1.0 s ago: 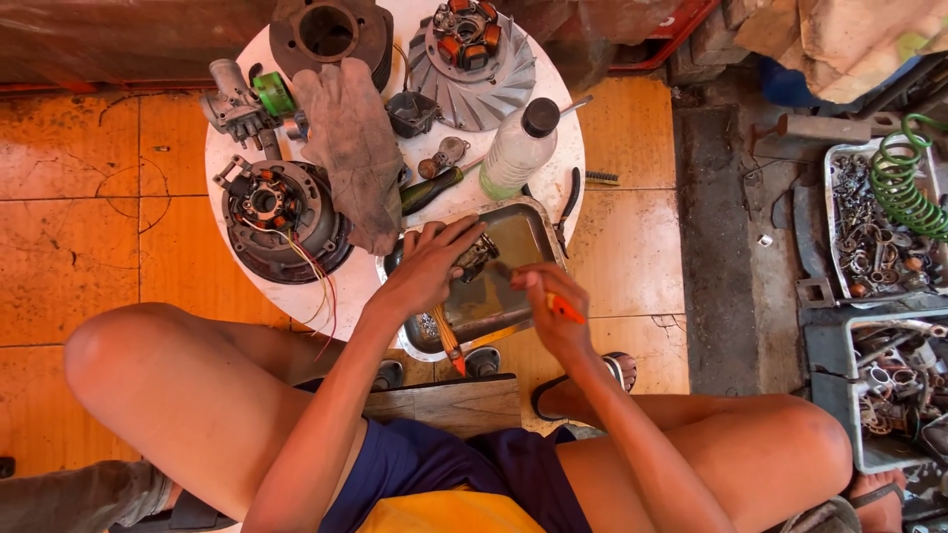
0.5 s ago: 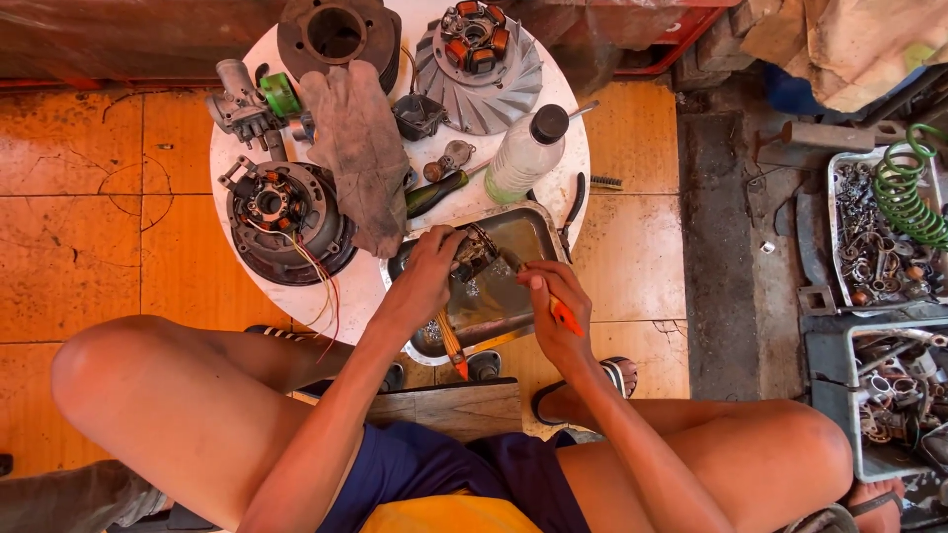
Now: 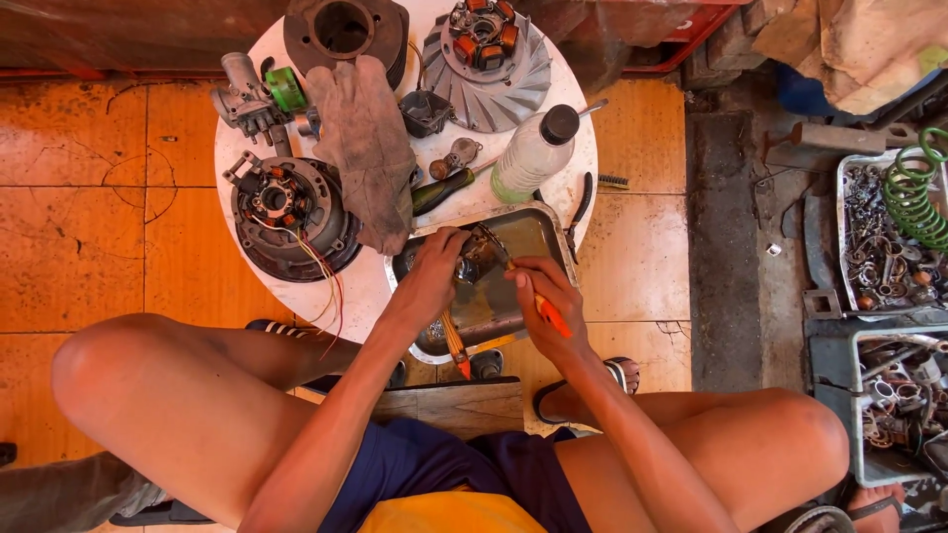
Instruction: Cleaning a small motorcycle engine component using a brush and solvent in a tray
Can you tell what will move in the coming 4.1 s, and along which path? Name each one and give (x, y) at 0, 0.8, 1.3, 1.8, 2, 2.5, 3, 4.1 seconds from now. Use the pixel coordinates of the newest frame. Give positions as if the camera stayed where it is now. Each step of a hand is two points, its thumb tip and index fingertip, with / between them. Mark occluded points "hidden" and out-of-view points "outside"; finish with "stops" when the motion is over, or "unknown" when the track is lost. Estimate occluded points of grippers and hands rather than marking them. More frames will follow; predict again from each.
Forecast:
paintbrush with orange-tipped handle: (532, 290) (571, 269) (525, 303) (531, 304) (515, 316) (515, 320) (541, 298) (520, 304)
left hand: (443, 272)/(468, 239) (453, 256)/(468, 238) (448, 258)/(468, 235) (446, 257)/(467, 235) (445, 259)/(467, 235) (440, 262)/(466, 231) (483, 274)/(470, 236) (468, 260)/(465, 229)
right hand: (523, 274)/(504, 276) (561, 252)/(556, 268) (515, 288)/(503, 282) (522, 286)/(506, 288) (501, 304)/(488, 303) (500, 310)/(488, 308) (544, 282)/(521, 291) (515, 294)/(500, 292)

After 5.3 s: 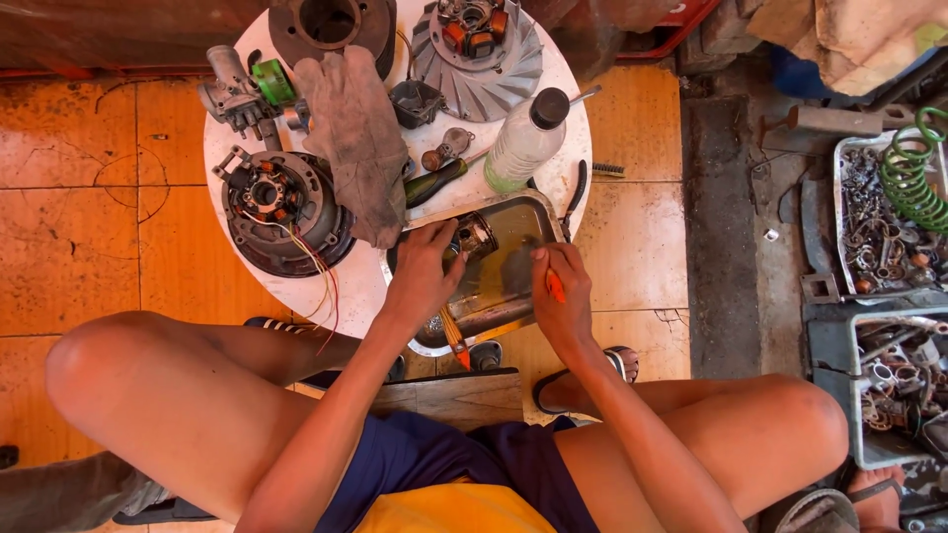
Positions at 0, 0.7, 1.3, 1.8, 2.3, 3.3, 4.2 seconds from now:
paintbrush with orange-tipped handle: (544, 272) (544, 262) (535, 270) (540, 272) (527, 286) (539, 283) (540, 285)
left hand: (462, 256)/(459, 223) (479, 273)/(460, 232) (476, 244)/(456, 237) (467, 240)/(449, 234) (469, 241)/(451, 233) (469, 236)/(453, 235) (464, 234)/(467, 255)
right hand: (546, 251)/(532, 255) (540, 245)/(531, 252) (537, 248)/(520, 258) (542, 253)/(516, 266) (529, 267)/(502, 281) (548, 266)/(516, 275) (537, 267)/(511, 272)

